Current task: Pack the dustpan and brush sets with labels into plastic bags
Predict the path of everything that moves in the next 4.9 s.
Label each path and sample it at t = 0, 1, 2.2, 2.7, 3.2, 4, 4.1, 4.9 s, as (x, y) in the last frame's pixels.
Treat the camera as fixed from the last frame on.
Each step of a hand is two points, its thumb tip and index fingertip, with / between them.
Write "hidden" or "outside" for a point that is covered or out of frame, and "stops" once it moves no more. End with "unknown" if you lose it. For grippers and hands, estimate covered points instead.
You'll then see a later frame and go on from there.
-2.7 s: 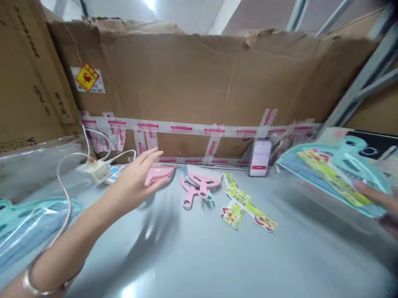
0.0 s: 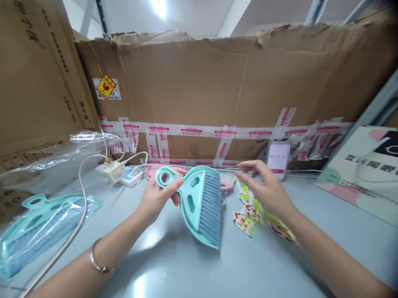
teal dustpan: (198, 207) (162, 168) (166, 175) (166, 175) (166, 175) (165, 152) (156, 154) (175, 199)
teal brush with blue bristles: (200, 201) (211, 174) stops
left hand: (184, 178)/(183, 178) (160, 167)/(151, 162) (268, 258)/(259, 230) unknown
right hand: (237, 176)/(238, 170) (218, 172)/(215, 174) unknown

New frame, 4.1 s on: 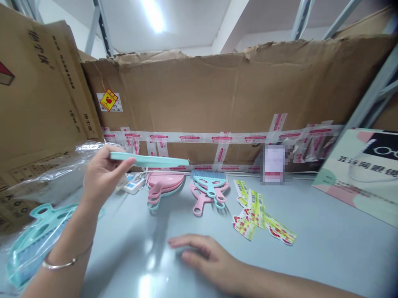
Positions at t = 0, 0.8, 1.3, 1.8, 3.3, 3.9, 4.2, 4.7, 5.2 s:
teal dustpan: (155, 161) (175, 205) (175, 212) (181, 209) (194, 205) (194, 211) (194, 208) (192, 195) (193, 195)
teal brush with blue bristles: (210, 181) (210, 181) (206, 186) (206, 185) (200, 221) (197, 223) (194, 217) (193, 204) (194, 205)
left hand: (133, 158)/(124, 160) (167, 173)/(170, 171) (173, 184)/(176, 189) (179, 183)/(183, 185) (186, 188)/(192, 179) (198, 214)/(197, 186) (193, 209)/(192, 186) (194, 201)/(190, 184) (192, 195)/(191, 186)
right hand: (182, 257)/(168, 249) (193, 217)/(194, 208) (214, 198)/(211, 189) (216, 194)/(212, 191) (202, 178)/(204, 175) (214, 186)/(212, 173) (208, 186)/(205, 181) (197, 196)/(198, 191) (197, 196)/(198, 192)

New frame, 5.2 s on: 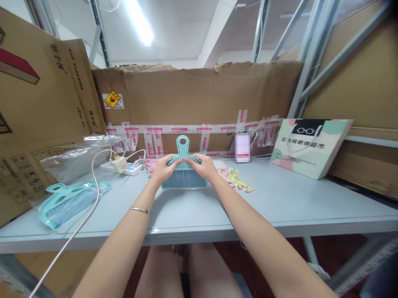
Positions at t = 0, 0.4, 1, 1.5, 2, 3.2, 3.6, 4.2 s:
teal dustpan: (184, 170) (184, 172) (188, 166) (184, 161) (183, 160) (181, 154) (183, 155) (187, 152)
teal brush with blue bristles: (184, 169) (184, 171) (189, 165) (184, 160) (183, 159) (180, 152) (182, 152) (186, 151)
yellow-green label card: (233, 175) (233, 175) (233, 175) (233, 175) hidden (187, 159) (189, 161) (190, 161)
left hand: (182, 160)/(181, 158) (182, 159)/(184, 160) (178, 157)/(180, 158) (173, 155)/(174, 157) (172, 154)/(172, 156) (170, 151)/(171, 153) (173, 152)/(174, 153) (184, 164)/(177, 154)
right hand: (185, 160)/(186, 161) (184, 161)/(185, 159) (191, 153)/(192, 152) (232, 167)/(239, 168) unknown

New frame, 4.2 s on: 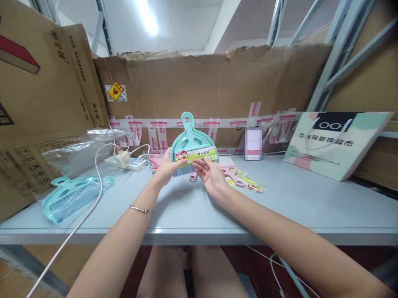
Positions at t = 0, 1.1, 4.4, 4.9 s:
teal dustpan: (193, 147) (193, 149) (192, 158) (193, 156)
teal brush with blue bristles: (192, 146) (192, 146) (192, 154) (193, 153)
clear plastic bag: (91, 142) (91, 142) (91, 142) (101, 136)
right hand: (205, 157)/(204, 158) (199, 152)/(199, 149) (196, 158)/(198, 154) (197, 157)/(199, 153)

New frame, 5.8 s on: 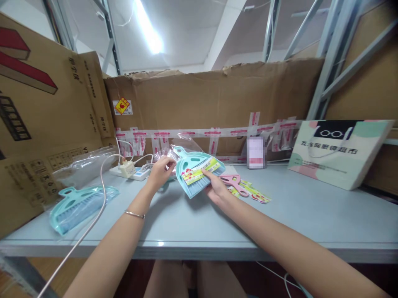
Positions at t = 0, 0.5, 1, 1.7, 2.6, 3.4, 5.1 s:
teal dustpan: (197, 171) (198, 171) (201, 164) (201, 183) (189, 170) (196, 165) (201, 162)
teal brush with blue bristles: (196, 167) (197, 168) (200, 161) (199, 180) (189, 168) (196, 163) (200, 159)
yellow-green label card: (201, 171) (200, 173) (203, 168) (202, 188) (190, 174) (196, 168) (201, 165)
clear plastic bag: (182, 151) (190, 157) (194, 151) (198, 172) (189, 164) (196, 166) (201, 163)
left hand: (175, 164)/(176, 165) (188, 172)/(191, 175) (171, 153)/(173, 158) (192, 188)/(192, 185) (182, 179)/(185, 171) (184, 179)/(185, 172) (192, 188)/(186, 157)
right hand: (201, 170)/(203, 166) (199, 172)/(201, 167) (204, 166)/(206, 162) (203, 185)/(207, 180) (204, 180)/(201, 172) (206, 173)/(207, 173) (216, 166)/(220, 172)

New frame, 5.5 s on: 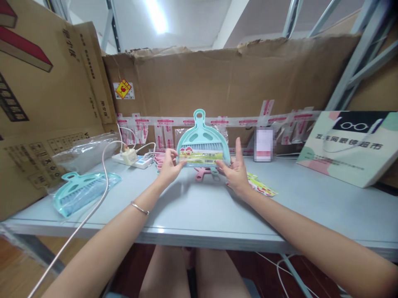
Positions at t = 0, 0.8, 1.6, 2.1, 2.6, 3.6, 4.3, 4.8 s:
teal dustpan: (202, 145) (198, 157) (263, 142) (299, 175) stops
teal brush with blue bristles: (201, 143) (198, 155) (262, 140) (298, 173) stops
yellow-green label card: (201, 156) (197, 168) (268, 151) (303, 181) stops
clear plastic bag: (202, 147) (198, 159) (263, 145) (301, 179) (305, 182) stops
pink dustpan: (161, 159) (161, 159) (161, 159) (161, 159) (168, 161) (186, 145) (192, 154) (191, 161)
left hand: (188, 161)/(179, 155) (184, 173)/(185, 166) (188, 164)/(183, 169) (187, 163)/(183, 168) (160, 152)/(162, 152) (163, 119)/(160, 105) (176, 134)/(180, 136) (182, 142)/(186, 146)
right hand: (215, 161)/(230, 142) (210, 171)/(209, 165) (280, 150)/(280, 149) (319, 169)/(324, 172) (314, 158)/(325, 149) (208, 139)/(202, 138) (208, 155)/(204, 157) (230, 173)/(230, 168)

